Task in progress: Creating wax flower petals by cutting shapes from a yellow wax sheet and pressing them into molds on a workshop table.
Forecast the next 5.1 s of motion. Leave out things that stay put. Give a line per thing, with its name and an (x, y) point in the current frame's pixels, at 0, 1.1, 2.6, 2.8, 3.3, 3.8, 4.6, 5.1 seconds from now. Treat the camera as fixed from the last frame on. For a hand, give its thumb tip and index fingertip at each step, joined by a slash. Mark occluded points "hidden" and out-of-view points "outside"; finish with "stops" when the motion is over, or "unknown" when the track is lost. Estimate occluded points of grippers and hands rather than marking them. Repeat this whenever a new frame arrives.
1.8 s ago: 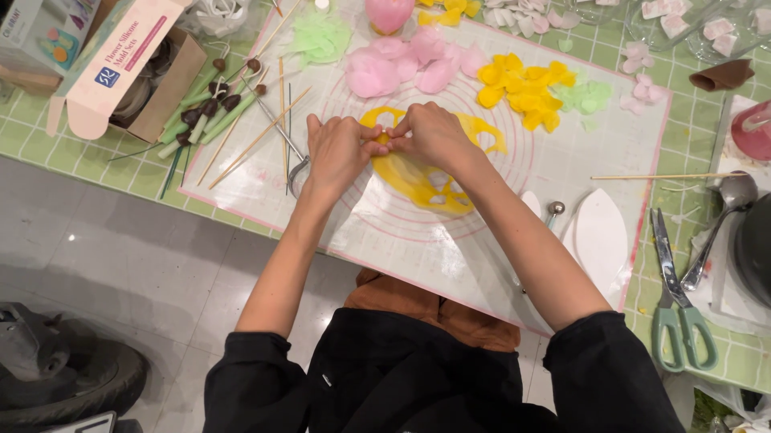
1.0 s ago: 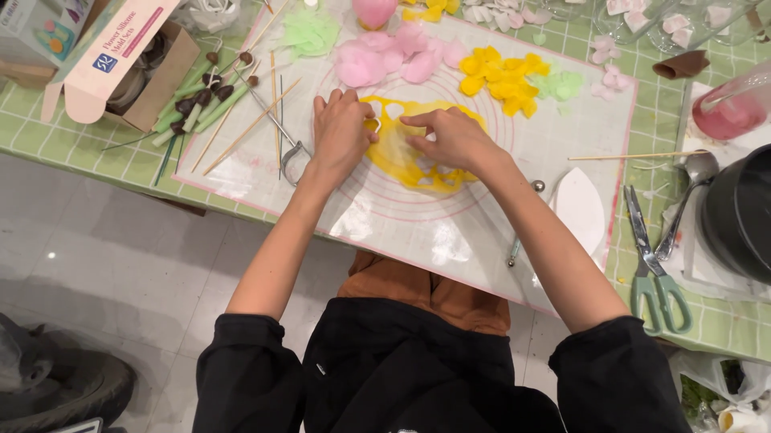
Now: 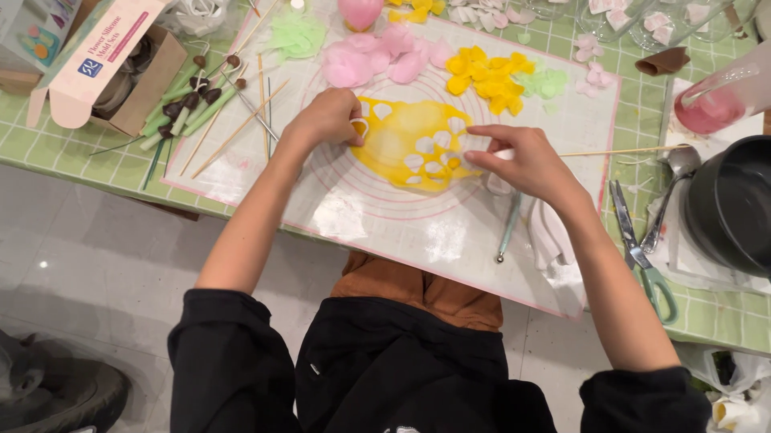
small white petal cutter: (359, 127) (358, 123) (331, 98) (396, 177) (465, 227) (460, 227) (451, 237) (451, 237)
white concave petal mold half: (504, 154) (483, 179) (470, 212) (471, 217) (504, 243) (507, 239) (505, 232) (492, 212)
yellow wax petal: hidden (355, 124) (331, 99) (396, 181) (465, 227) (470, 224) (487, 200) (491, 213)
left hand: (357, 144)/(349, 126) (351, 136)/(351, 114) (344, 113)/(343, 111) (406, 194)/(414, 164) (466, 231)/(480, 218) (464, 233)/(467, 217) (455, 197)/(469, 186) (490, 212)/(485, 208)
right hand: (469, 159)/(468, 132) (449, 182)/(442, 162) (436, 213)/(428, 191) (440, 220)/(441, 177) (477, 238)/(470, 219) (483, 232)/(476, 213) (504, 209)/(495, 207) (513, 198)/(476, 191)

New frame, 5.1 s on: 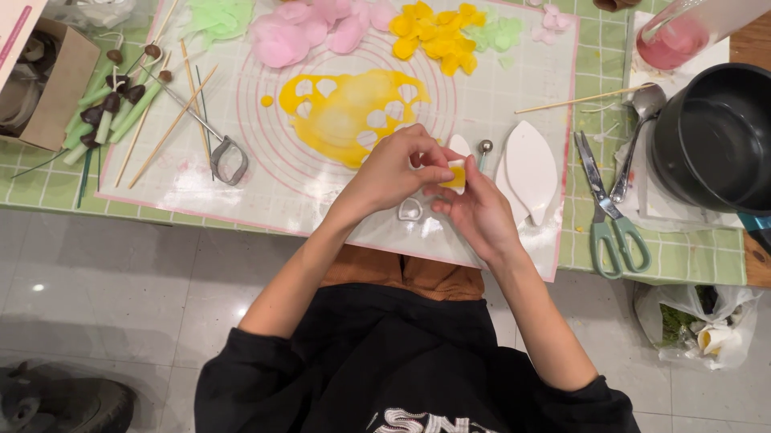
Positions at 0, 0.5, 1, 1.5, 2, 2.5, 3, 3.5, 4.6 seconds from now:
white concave petal mold half: (455, 176) (458, 181) (529, 155) (519, 154) (511, 158) (503, 155) (503, 154) (498, 151) (491, 154)
white domed petal mold half: (459, 146) (459, 146) (480, 142) (509, 137) (513, 150) (502, 151) (504, 150) (498, 147) (460, 139)
yellow wax petal: (454, 177) (459, 178) (532, 153) (522, 153) hidden hidden hidden hidden hidden
left hand: (451, 177)/(446, 172) (455, 177)/(446, 173) (487, 129)/(490, 111) (509, 163)/(513, 104) (518, 174)/(519, 124) (498, 154)/(500, 131) (488, 147)/(495, 134) (500, 145)/(497, 136) (481, 133)/(474, 127)
right hand: (474, 158)/(438, 155) (477, 160)/(447, 158) (560, 143)/(527, 128) (563, 140)/(516, 126) (542, 142)/(506, 128) (512, 150)/(495, 137) (498, 150)/(491, 136) (513, 143)/(492, 137) (510, 150)/(487, 127)

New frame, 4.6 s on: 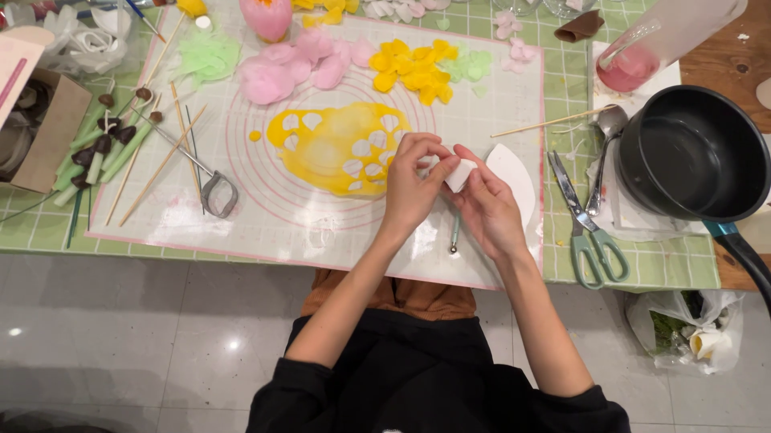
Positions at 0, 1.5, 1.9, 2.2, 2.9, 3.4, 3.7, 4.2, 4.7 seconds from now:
small white petal cutter: (393, 229) (393, 229) (393, 229) (396, 232) (288, 156) (294, 156) (298, 152) stops
white concave petal mold half: (461, 176) (483, 174) (504, 170) (483, 167) (357, 149) (328, 144) stops
white domed petal mold half: (431, 162) (434, 179) stops
left hand: (450, 156)/(444, 151) (468, 141)/(464, 137) (414, 173)/(414, 157) (392, 242)/(403, 231) (306, 167)/(284, 132) (313, 169)/(293, 145) (312, 165)/(296, 148) (314, 164)/(296, 147) (311, 159)/(293, 136)
right hand: (478, 171)/(456, 150) (509, 167)/(480, 161) (528, 164)/(503, 150) (510, 148)/(489, 146) (330, 156)/(324, 143) (309, 160)/(307, 148) (312, 161)/(311, 148) stops

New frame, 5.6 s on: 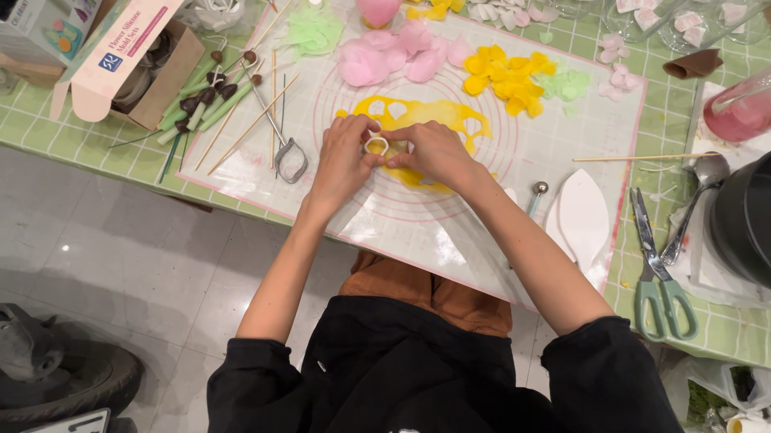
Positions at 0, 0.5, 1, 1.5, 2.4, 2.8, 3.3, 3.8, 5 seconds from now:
small white petal cutter: (376, 147) (364, 150) (356, 161) (352, 157) (370, 153) (366, 152) (359, 136) (394, 143) (389, 148)
white concave petal mold half: (408, 146) (408, 143) (399, 129) (402, 126) (416, 135) (422, 139) (426, 126) (420, 145) (411, 139)
left hand: (380, 160)/(375, 133) (371, 164)/(364, 141) (354, 157)/(351, 148) (348, 150)/(345, 143) (368, 144)/(376, 134) (366, 143)/(374, 137) (357, 132)/(356, 117) (395, 136)/(390, 130) (386, 139)/(384, 134)
right hand: (389, 168)/(384, 137) (390, 163)/(383, 140) (384, 147)/(387, 139) (384, 147)/(390, 141) (392, 146)/(388, 138) (397, 150)/(391, 145) (401, 135)/(394, 119) (404, 122)/(394, 125) (389, 162)/(381, 126)

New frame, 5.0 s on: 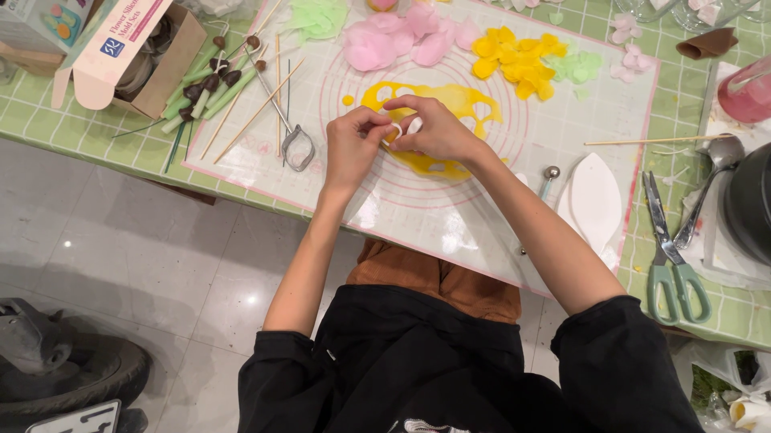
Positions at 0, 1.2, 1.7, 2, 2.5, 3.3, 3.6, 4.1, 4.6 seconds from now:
small white petal cutter: (392, 135) (387, 136) (370, 119) (391, 122) (492, 169) (507, 195) (497, 203) (483, 215) (483, 216)
white concave petal mold half: (414, 125) (411, 134) (413, 137) (443, 137) (534, 186) (553, 206) (574, 202) (556, 213) (540, 199)
yellow wax petal: (390, 137) (387, 137) (389, 129) (391, 124) (484, 169) (513, 186) (537, 175) (517, 187) (532, 185)
left hand: (389, 125)/(387, 120) (375, 145)/(391, 106) (375, 121)/(379, 104) (387, 123)/(386, 106) (487, 174)/(488, 159) (503, 189)/(502, 181) (471, 192)/(482, 186) (472, 203)/(484, 183) (525, 174)/(519, 174)
right hand: (392, 149)/(384, 113) (387, 148)/(384, 110) (390, 155)/(389, 99) (407, 140)/(406, 102) (493, 187)/(495, 157) (520, 195)/(507, 199) (549, 181)/(538, 185) (528, 196)/(517, 198) (573, 176)/(531, 169)

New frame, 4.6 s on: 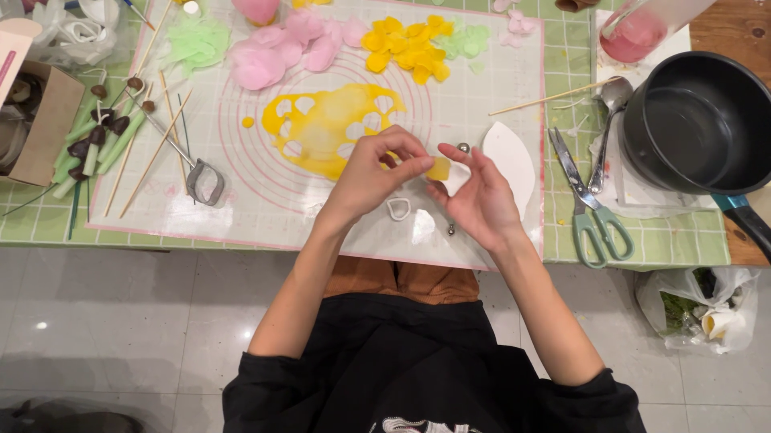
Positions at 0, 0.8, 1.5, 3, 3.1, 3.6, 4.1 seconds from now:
white concave petal mold half: (455, 178) (464, 172) (498, 158) (472, 162) (470, 161) (478, 146) (473, 147)
white domed petal mold half: hidden hidden (437, 161) (471, 159) (469, 157) (477, 142) (472, 143)
yellow wax petal: (437, 168) (462, 174) (499, 158) hidden hidden hidden hidden
left hand: (427, 160)/(423, 161) (458, 166)/(453, 161) (429, 179)/(451, 149) (470, 152)/(473, 142) (466, 150)/(468, 141) (480, 144)/(479, 122) (471, 140)/(473, 129)
right hand: (479, 149)/(441, 151) (485, 150)/(451, 150) (523, 147)/(489, 139) (478, 157)/(464, 143) (475, 159)/(462, 143) (487, 143)/(472, 125) (479, 142)/(468, 130)

